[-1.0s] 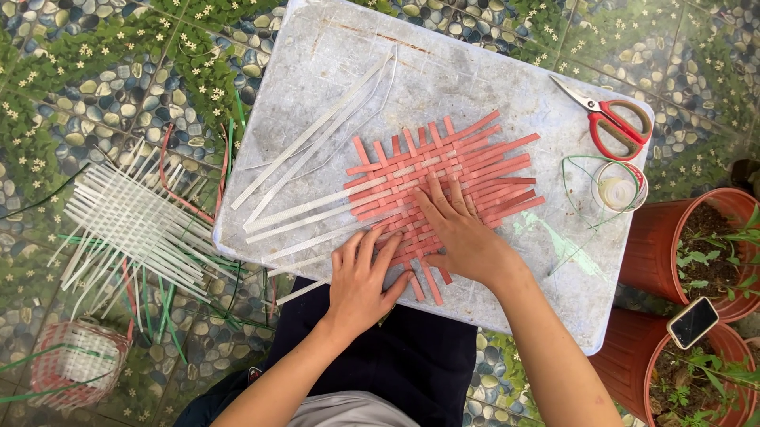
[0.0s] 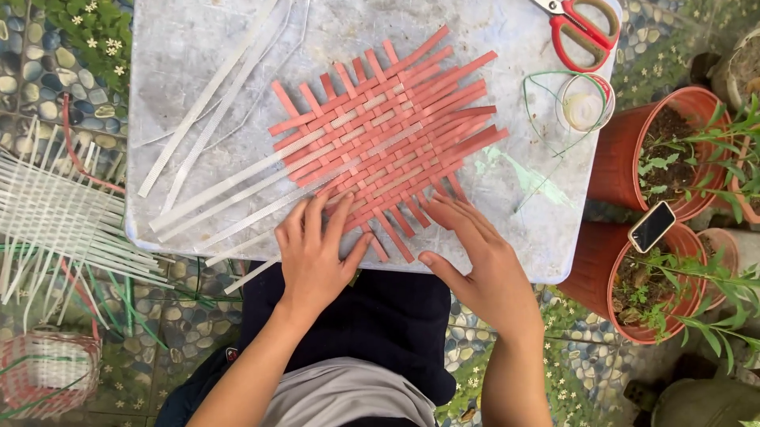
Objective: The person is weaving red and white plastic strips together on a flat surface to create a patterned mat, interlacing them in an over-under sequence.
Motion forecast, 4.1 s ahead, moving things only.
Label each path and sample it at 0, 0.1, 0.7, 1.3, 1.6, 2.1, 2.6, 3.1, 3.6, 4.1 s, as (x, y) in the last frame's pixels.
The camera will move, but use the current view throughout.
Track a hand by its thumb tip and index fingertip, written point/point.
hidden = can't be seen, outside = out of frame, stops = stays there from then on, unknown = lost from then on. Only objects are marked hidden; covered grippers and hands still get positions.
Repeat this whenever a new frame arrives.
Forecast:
left hand: (372, 232)/(352, 198) (372, 233)/(352, 198) (371, 231)/(352, 197) (366, 228)/(351, 197) (357, 226)/(350, 197) (357, 226)/(354, 195) (354, 226)/(352, 197) (355, 227)/(352, 199) (357, 225)/(352, 198) (345, 231)/(352, 205)
right hand: (416, 256)/(423, 202) (414, 265)/(419, 223) (502, 270)/(484, 294) (515, 249)/(504, 200) (500, 170)/(479, 159) (428, 187)/(417, 164) (423, 185)/(417, 166) (419, 196)/(417, 166) (417, 193)/(414, 164) (426, 194)/(419, 183)

